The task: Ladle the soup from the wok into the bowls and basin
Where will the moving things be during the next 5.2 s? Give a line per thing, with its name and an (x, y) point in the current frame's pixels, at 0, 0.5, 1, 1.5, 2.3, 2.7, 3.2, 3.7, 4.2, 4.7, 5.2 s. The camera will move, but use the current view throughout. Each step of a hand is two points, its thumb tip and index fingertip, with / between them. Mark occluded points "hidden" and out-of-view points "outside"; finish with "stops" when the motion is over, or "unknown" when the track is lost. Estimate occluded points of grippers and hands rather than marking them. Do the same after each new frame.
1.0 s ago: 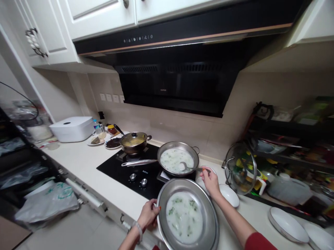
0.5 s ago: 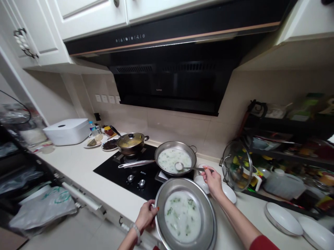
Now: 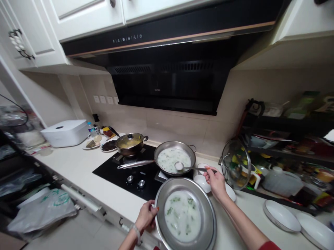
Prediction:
metal ladle: (190, 168) (195, 188) (196, 202) (194, 170) (190, 169) (190, 169) (189, 169) (189, 170) (191, 170) (191, 169) (196, 195)
right hand: (207, 167)/(206, 167) (219, 188)/(216, 186) (217, 221)/(211, 212) (216, 176)/(214, 174) (204, 167)/(203, 167) (205, 166)/(205, 167) (205, 167)/(205, 167) (205, 168)/(205, 169) (206, 169)/(206, 169) (211, 170)/(210, 170) (219, 198)/(215, 195)

